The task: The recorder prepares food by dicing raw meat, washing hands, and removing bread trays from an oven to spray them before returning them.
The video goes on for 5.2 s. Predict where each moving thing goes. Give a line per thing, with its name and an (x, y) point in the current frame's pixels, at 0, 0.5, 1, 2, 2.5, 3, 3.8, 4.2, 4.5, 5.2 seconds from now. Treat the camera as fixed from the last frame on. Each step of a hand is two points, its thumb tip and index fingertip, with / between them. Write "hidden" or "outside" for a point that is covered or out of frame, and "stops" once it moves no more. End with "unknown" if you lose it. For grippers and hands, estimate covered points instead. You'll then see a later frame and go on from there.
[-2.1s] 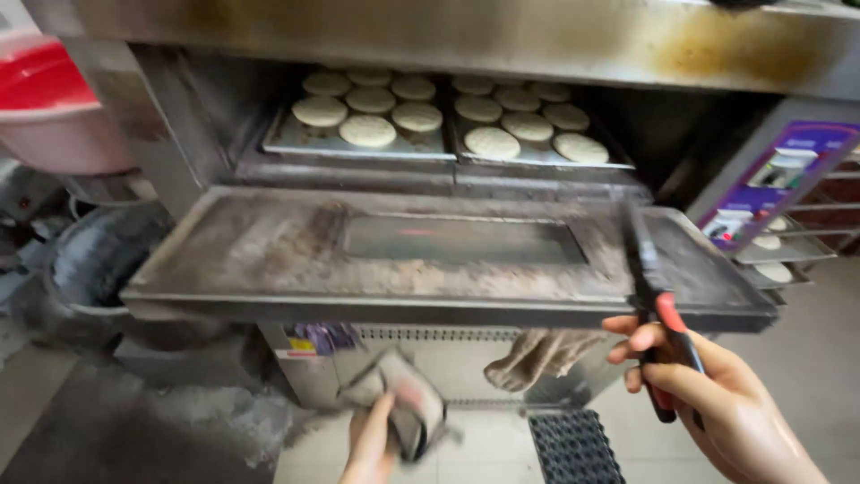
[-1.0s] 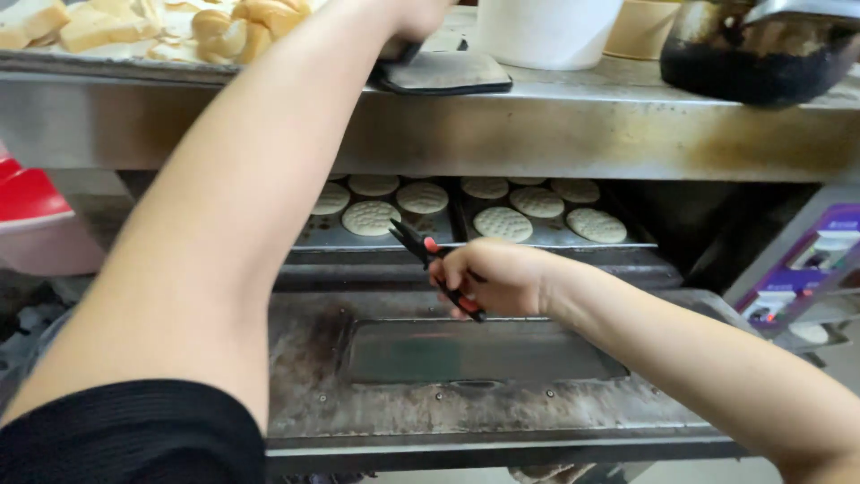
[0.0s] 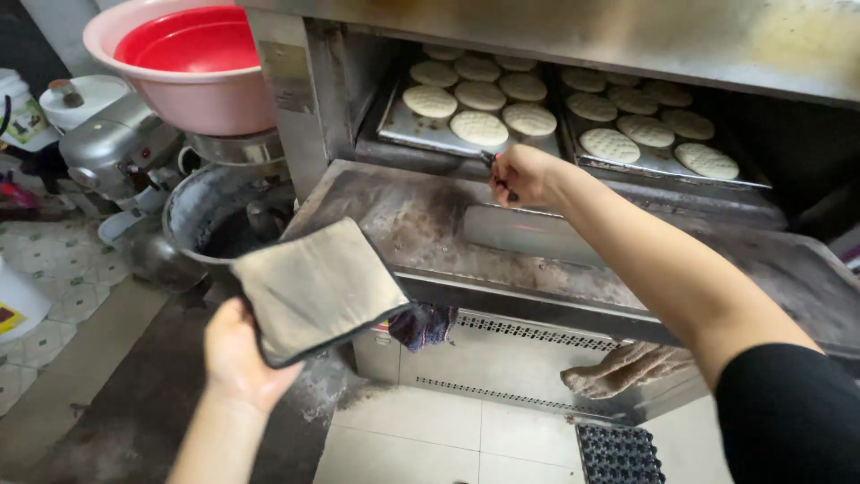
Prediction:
red and black pliers: (497, 172) (533, 350) outside outside outside outside outside outside outside outside
beige pot holder with black trim: (320, 289) (414, 331) (378, 358) outside outside outside outside outside outside (799, 339)
metal tray of round flatbreads: (477, 98) (485, 215) (458, 263) outside outside outside outside outside outside outside
metal tray of round flatbreads: hidden hidden outside outside outside outside outside outside outside (826, 323)
left hand: (253, 284)/(287, 258) (389, 339)/(405, 312) (382, 354)/(380, 352) outside outside outside outside outside outside (796, 331)/(798, 336)
right hand: (500, 177)/(499, 171) (559, 386)/(536, 366) outside outside outside outside outside outside outside outside

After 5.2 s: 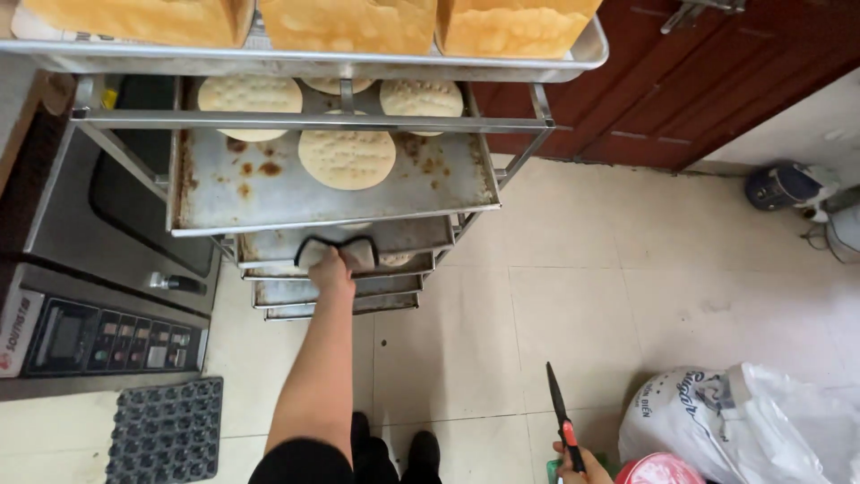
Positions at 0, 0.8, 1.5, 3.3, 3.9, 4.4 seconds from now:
red and black pliers: (566, 425) (428, 389) outside hidden hidden outside
beige pot holder with black trim: (336, 254) outside outside outside hidden hidden
metal tray of round flatbreads: (343, 237) (229, 458) outside hidden hidden hidden
left hand: (335, 245)/(336, 251) outside outside outside unknown
right hand: (563, 469)/(559, 443) (434, 425)/(423, 404) outside unknown

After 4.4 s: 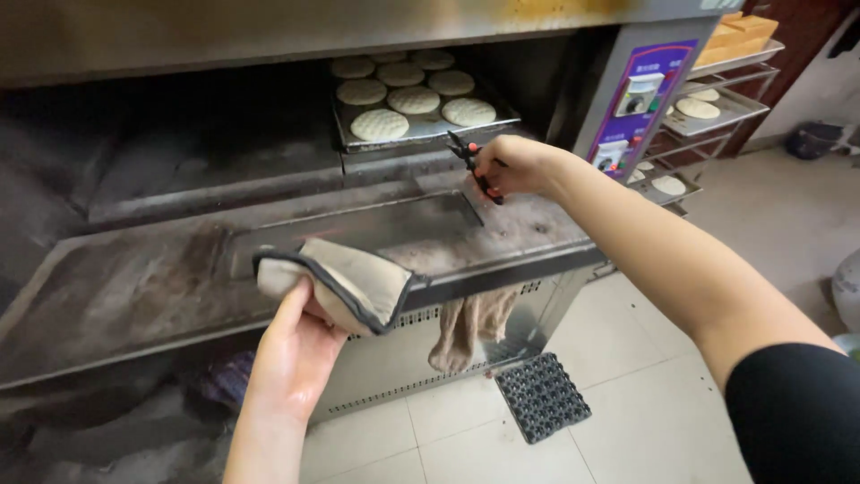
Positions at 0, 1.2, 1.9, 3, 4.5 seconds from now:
red and black pliers: (474, 161) (686, 436) (651, 273) outside (792, 227)
beige pot holder with black trim: (336, 284) (527, 408) (447, 456) (748, 431) (623, 174)
metal tray of round flatbreads: (414, 100) (589, 273) (477, 308) (848, 303) (644, 145)
left hand: (298, 280)/(318, 259) (511, 393)/(527, 394) (443, 453)/(437, 448) (744, 430)/(739, 423) (619, 172)/(622, 173)
right hand: (481, 171)/(479, 166) (746, 479)/(690, 464) (670, 302)/(662, 300) outside (809, 239)/(798, 242)

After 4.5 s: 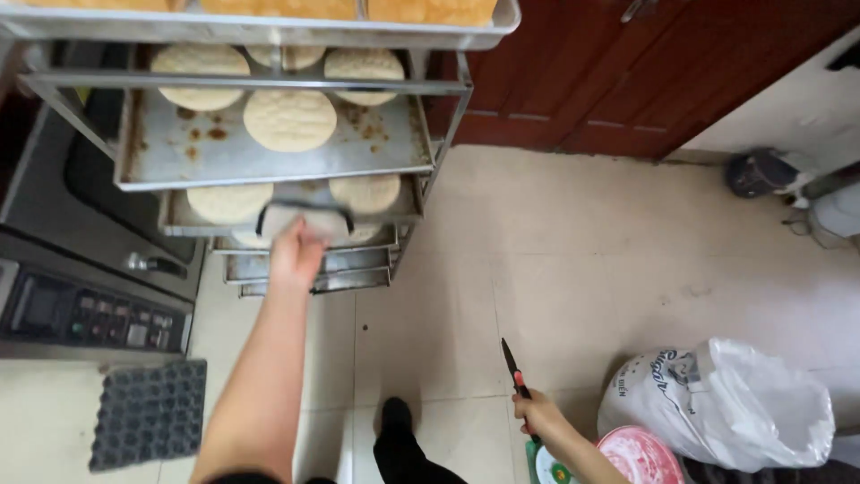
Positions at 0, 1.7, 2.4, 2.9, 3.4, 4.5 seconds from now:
red and black pliers: (517, 378) hidden hidden outside outside outside
beige pot holder with black trim: (305, 222) hidden hidden outside outside outside
metal tray of round flatbreads: (293, 199) (324, 50) (324, 50) (324, 50) (324, 50) hidden
metal tray of round flatbreads: (316, 241) (329, 225) (392, 360) (456, 350) (276, 284) outside
right hand: (515, 411)/(511, 402) (346, 299)/(347, 295) (417, 471)/(419, 458) (423, 464)/(452, 412) (238, 452)/(288, 388) outside

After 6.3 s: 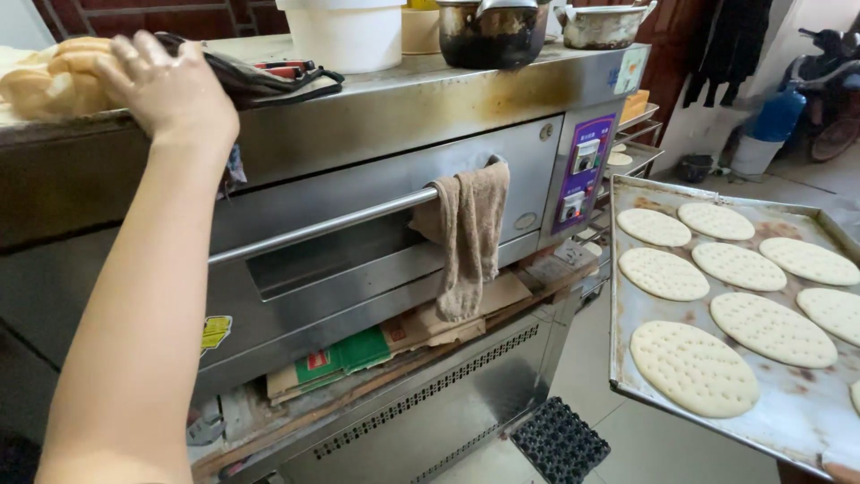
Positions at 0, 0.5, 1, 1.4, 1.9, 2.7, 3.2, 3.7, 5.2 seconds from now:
metal tray of round flatbreads: hidden hidden (798, 342) (827, 372) outside hidden hidden hidden hidden
purple cloth: (202, 81) (218, 54) (189, 75) hidden hidden hidden hidden hidden hidden
left hand: (209, 94)/(189, 45) (207, 30)/(179, 5) (250, 41)/(242, 3) (593, 378)/(585, 354) (783, 483)/(706, 411) unknown

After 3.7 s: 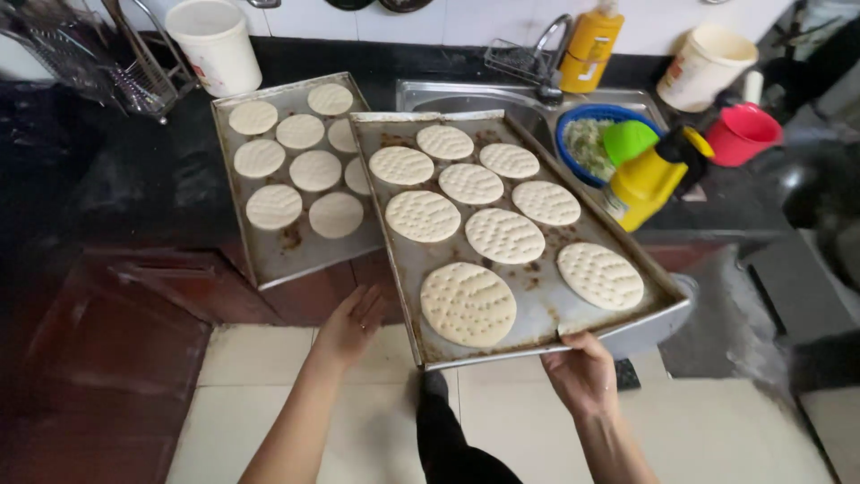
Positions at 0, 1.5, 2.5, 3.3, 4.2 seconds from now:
metal tray of round flatbreads: (497, 231) (400, 156) stops
yellow pump spray bottle: (648, 181) (648, 181) (503, 157) (442, 122) (494, 149)
left hand: (352, 294)/(363, 284) (321, 324)/(329, 329) (306, 302)/(315, 300) (288, 312)/(296, 310) (295, 375)/(299, 370)
right hand: (567, 337)/(562, 312) (599, 131)/(592, 133) (502, 101)/(506, 118) (449, 56)/(456, 75) (456, 101)/(470, 113)

